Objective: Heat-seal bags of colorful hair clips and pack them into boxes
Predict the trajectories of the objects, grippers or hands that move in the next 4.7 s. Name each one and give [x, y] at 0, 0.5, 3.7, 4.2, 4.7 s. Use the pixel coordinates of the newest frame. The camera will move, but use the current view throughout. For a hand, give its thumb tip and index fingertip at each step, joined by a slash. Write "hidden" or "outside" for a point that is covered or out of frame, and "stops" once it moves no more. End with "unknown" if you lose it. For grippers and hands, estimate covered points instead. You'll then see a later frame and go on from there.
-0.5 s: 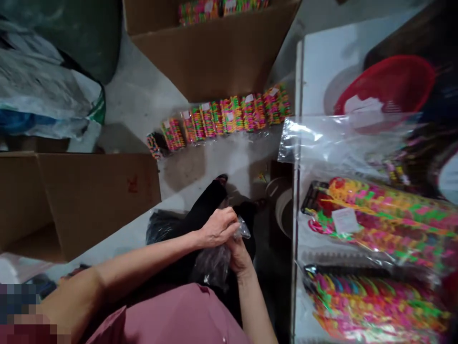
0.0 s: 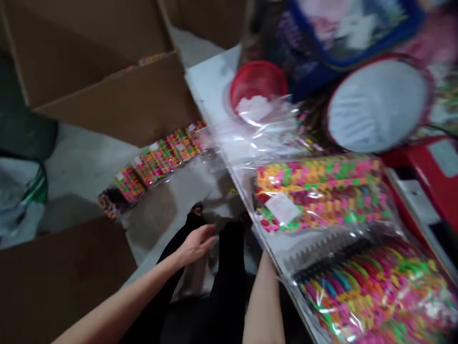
bag of colorful hair clips: [379, 294] [379, 294] hidden outside outside
left hand: [215, 239]/[217, 229] [329, 270]/[344, 240] unknown

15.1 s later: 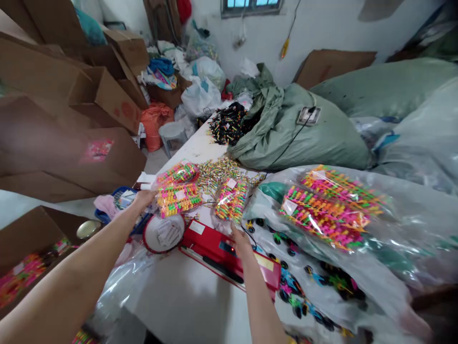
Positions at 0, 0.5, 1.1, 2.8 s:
bag of colorful hair clips: [232, 200] [219, 191] outside [198, 337]
right hand: [234, 222]/[236, 227] [226, 188]/[229, 190] outside [244, 287]/[246, 294]

